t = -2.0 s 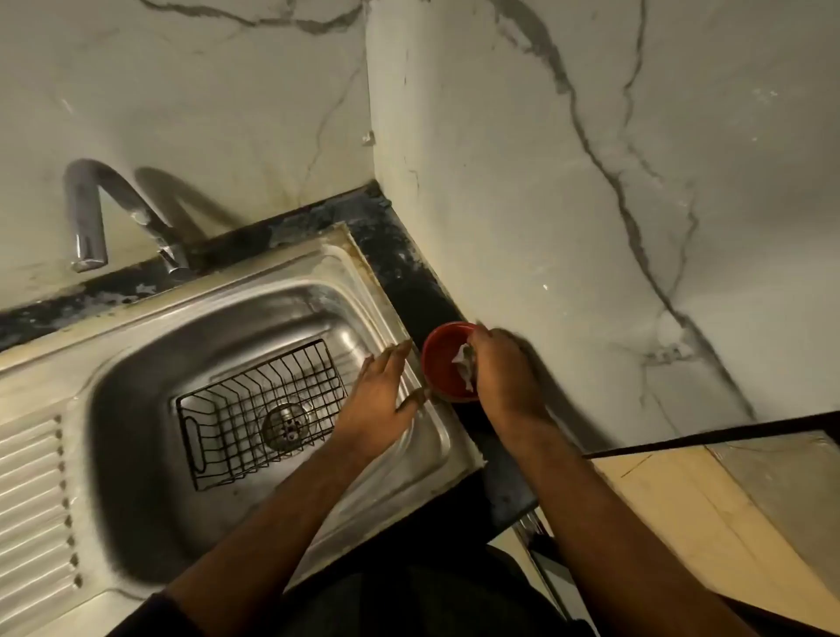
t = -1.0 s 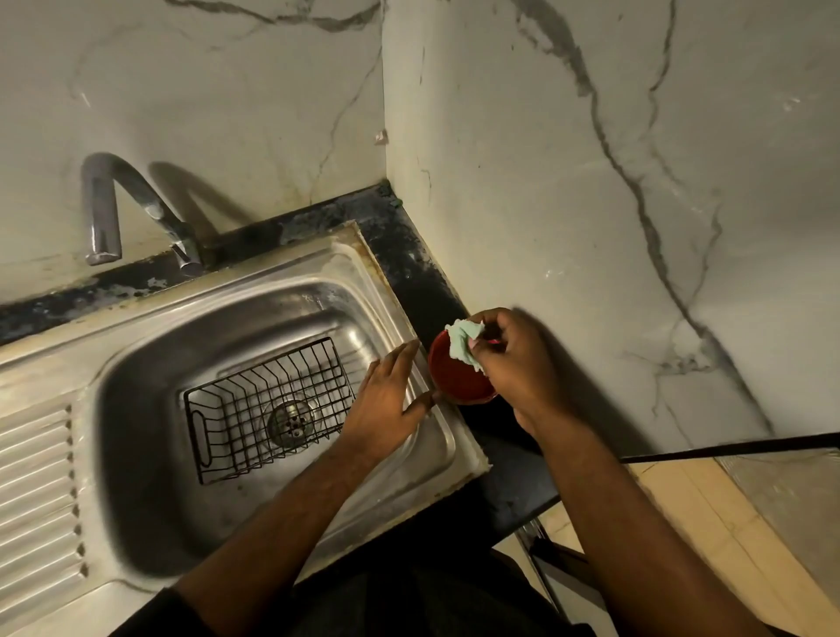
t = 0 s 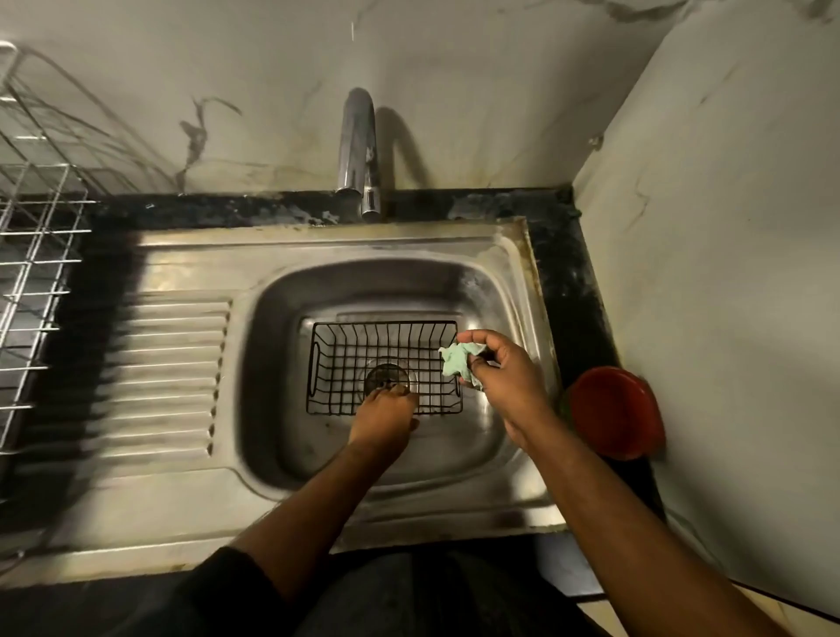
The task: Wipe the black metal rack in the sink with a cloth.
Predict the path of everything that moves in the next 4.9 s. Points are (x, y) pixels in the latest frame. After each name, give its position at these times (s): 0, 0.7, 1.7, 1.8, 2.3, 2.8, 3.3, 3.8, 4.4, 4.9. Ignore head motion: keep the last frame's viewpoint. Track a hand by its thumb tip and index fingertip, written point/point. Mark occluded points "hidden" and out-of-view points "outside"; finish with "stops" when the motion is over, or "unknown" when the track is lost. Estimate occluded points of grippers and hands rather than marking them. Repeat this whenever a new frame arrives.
black wire rack: (383, 366) (380, 362) (378, 418) (374, 429) (370, 419) (379, 429) (390, 408) (381, 408) (398, 440) (394, 438)
small light green cloth: (459, 360) (452, 355) (459, 312) (441, 316) (455, 318) (416, 328) (464, 293) (464, 321) (415, 322) (416, 322)
left hand: (415, 417)/(414, 399) (391, 392)/(398, 388) (363, 373)/(382, 382) (367, 373)/(385, 385) (344, 344)/(349, 386) (373, 355)/(352, 406) (370, 346)/(345, 405) (358, 343)/(338, 399) (391, 347)/(364, 405) (381, 342)/(366, 404)
right hand: (470, 362)/(458, 338) (461, 353)/(453, 330) (475, 330)/(457, 291) (461, 341)/(435, 301) (485, 326)/(448, 310) (424, 336)/(393, 291) (475, 290)/(468, 255) (455, 322)/(443, 295) (452, 327)/(402, 299) (473, 335)/(418, 296)

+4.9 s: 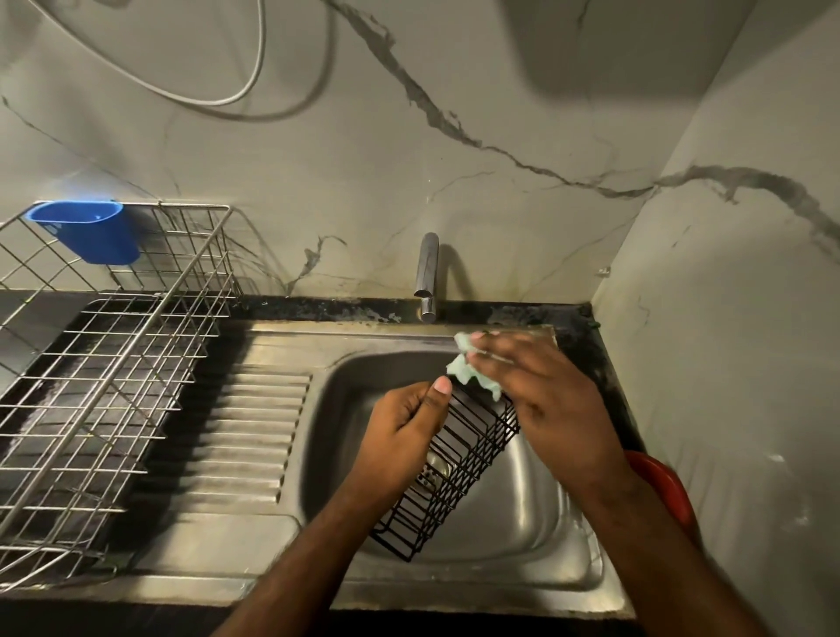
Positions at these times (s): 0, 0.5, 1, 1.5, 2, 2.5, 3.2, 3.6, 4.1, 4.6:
black wire rack: (449, 462) (456, 452) (458, 451) (463, 446) (457, 445) (451, 448) (463, 435) (469, 423) (466, 427) (456, 441)
small light green cloth: (471, 366) (502, 356) (502, 355) (511, 349) (494, 354) (471, 375) (513, 372) (496, 385) (497, 379) (454, 399)
left hand: (447, 379)/(430, 431) (441, 373)/(417, 436) (434, 375)/(411, 443) (429, 377)/(411, 441) (432, 370)/(411, 435) (442, 360)/(426, 422) (416, 353)/(404, 414) (386, 341)/(426, 373) (456, 387)/(445, 400) (443, 365)/(446, 394)
right hand: (509, 376)/(473, 350) (520, 367)/(488, 335) (521, 358)/(484, 335) (514, 345)/(498, 322) (504, 352)/(478, 333) (469, 357)/(447, 340) (513, 353)/(498, 364) (479, 376)/(471, 372) (495, 355)/(484, 358) (464, 394)/(443, 364)

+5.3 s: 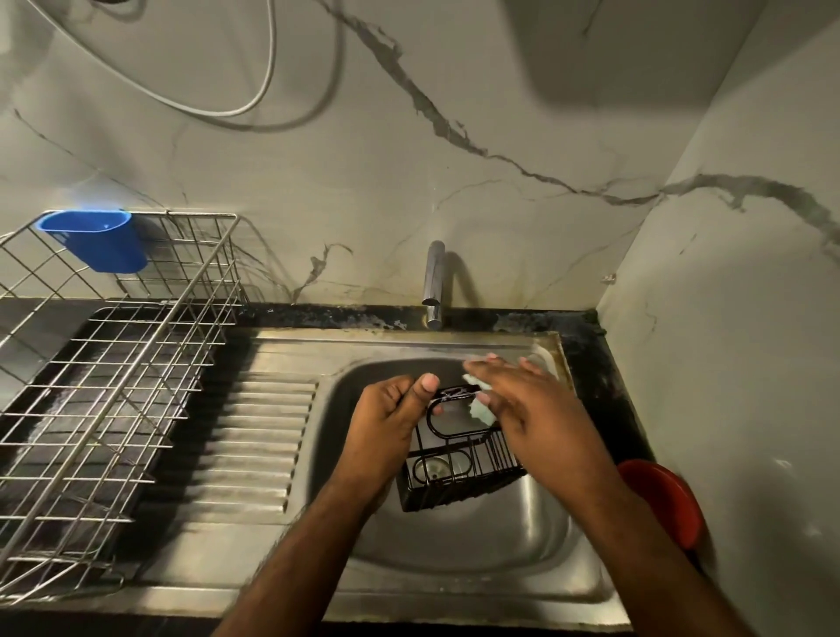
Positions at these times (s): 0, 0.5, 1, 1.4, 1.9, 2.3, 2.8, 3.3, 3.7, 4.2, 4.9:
black wire rack: (459, 449) (450, 440) (458, 427) (454, 418) (461, 418) (460, 426) (456, 422) (461, 414) (466, 407) (461, 413) (455, 413)
small light green cloth: (480, 402) (463, 393) (501, 394) (493, 398) (513, 398) (495, 403) (462, 411) (495, 406) (473, 416) (463, 427) (488, 418)
left hand: (433, 370)/(442, 407) (420, 367)/(449, 393) (420, 364)/(443, 397) (423, 367)/(444, 398) (426, 370)/(445, 397) (426, 368)/(445, 400) (421, 370)/(442, 396) (425, 371)/(443, 393) (433, 371)/(452, 394) (432, 367)/(449, 380) (436, 368)/(444, 392)
right hand: (481, 389)/(462, 352) (444, 451)/(423, 392) (497, 454)/(458, 401) (490, 415)/(489, 383) (508, 405)/(507, 370) (511, 410)/(503, 388) (472, 444)/(467, 429) (514, 410)/(514, 392) (491, 414)/(478, 392) (485, 450)/(457, 415) (498, 418)/(499, 385)

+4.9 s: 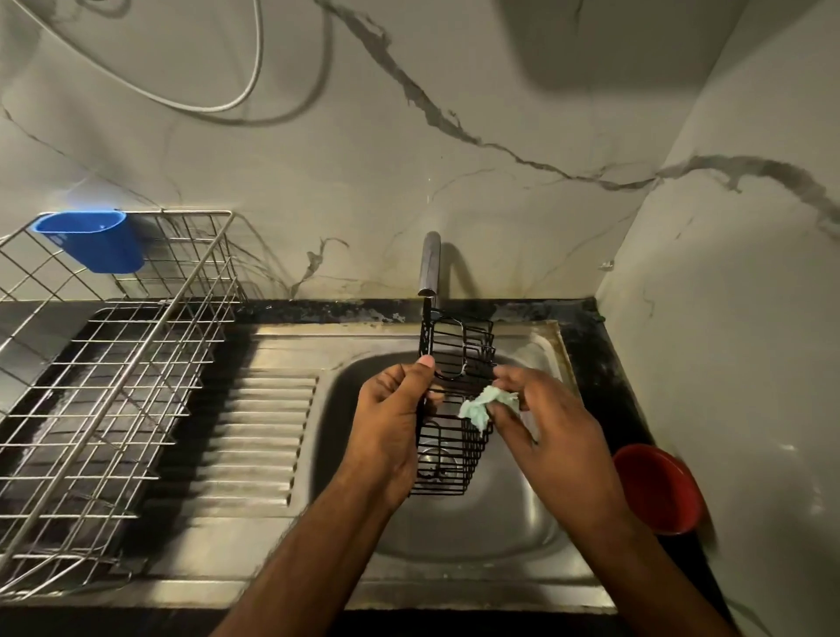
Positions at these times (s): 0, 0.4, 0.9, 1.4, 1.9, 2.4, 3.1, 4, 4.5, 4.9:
black wire rack: (451, 402) (455, 427) (458, 393) (453, 393) (468, 379) (466, 404) (471, 464) (447, 455) (456, 461) (454, 464)
small light green cloth: (484, 406) (445, 413) (515, 399) (495, 394) (507, 362) (494, 408) (460, 369) (483, 394) (478, 394) (486, 379)
left hand: (430, 358)/(439, 382) (440, 365)/(452, 382) (425, 357)/(443, 372) (421, 355)/(433, 362) (440, 358)/(457, 374) (417, 339)/(464, 373) (403, 338)/(472, 376) (425, 354)/(457, 371) (439, 358)/(475, 375) (447, 361)/(470, 391)
right hand: (494, 405)/(494, 373) (455, 410)/(448, 384) (530, 406)/(503, 359) (500, 379)/(496, 362) (516, 347)/(505, 324) (485, 378)/(480, 366) (465, 364)/(470, 346) (497, 381)/(487, 367) (473, 383)/(472, 368) (488, 366)/(479, 351)

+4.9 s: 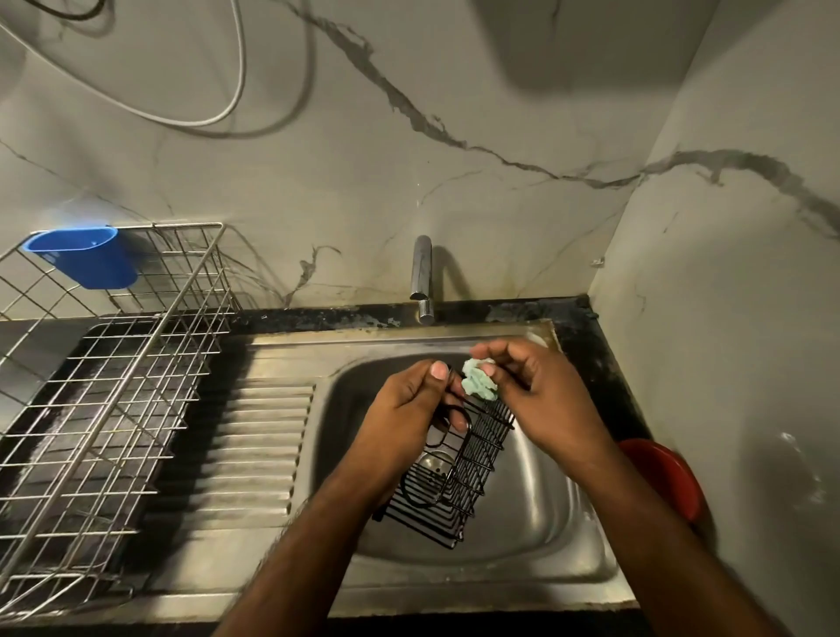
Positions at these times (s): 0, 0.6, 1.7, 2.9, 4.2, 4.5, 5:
black wire rack: (449, 465) (448, 448) (442, 429) (459, 445) (444, 449) stops
small light green cloth: (479, 380) (478, 386) (494, 375) (477, 357) (437, 396) (439, 386) (456, 373)
left hand: (440, 363)/(463, 392) (440, 367)/(460, 398) (414, 348)/(441, 378) (441, 365)/(466, 396) (408, 342)/(463, 385) (412, 343)/(481, 384) (418, 345)/(483, 405)
right hand: (481, 366)/(472, 351) (473, 382)/(469, 363) (511, 366)/(484, 349) (471, 360)/(469, 348) (461, 401)/(417, 377) (465, 388)/(428, 370) (477, 372)/(449, 353)

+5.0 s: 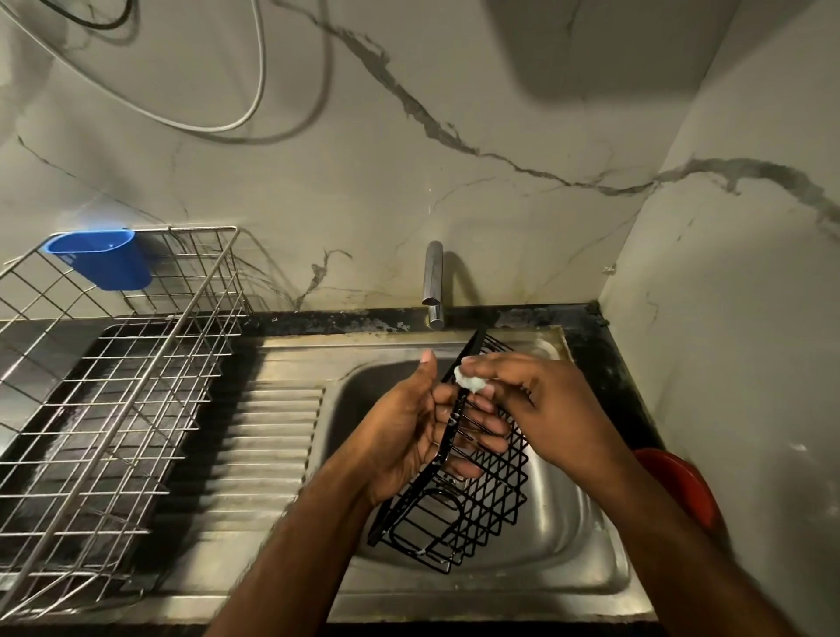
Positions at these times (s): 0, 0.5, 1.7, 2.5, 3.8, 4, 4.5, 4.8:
black wire rack: (457, 460) (453, 468) (455, 452) (447, 452) (443, 445) (444, 444) (453, 447) (456, 444)
small light green cloth: (470, 380) (478, 374) (490, 397) (489, 410) (487, 430) (490, 430) (512, 397) (506, 382)
left hand: (432, 351)/(497, 412) (436, 359)/(483, 420) (449, 363)/(472, 397) (442, 361)/(462, 394) (417, 344)/(457, 382) (412, 342)/(455, 378) (422, 353)/(456, 373) (428, 352)/(463, 373)
right hand: (490, 379)/(463, 360) (497, 377)/(471, 355) (503, 407)/(479, 386) (478, 412)/(476, 392) (496, 432)/(481, 411) (503, 435)/(488, 412) (519, 394)/(508, 377) (511, 376)/(498, 363)

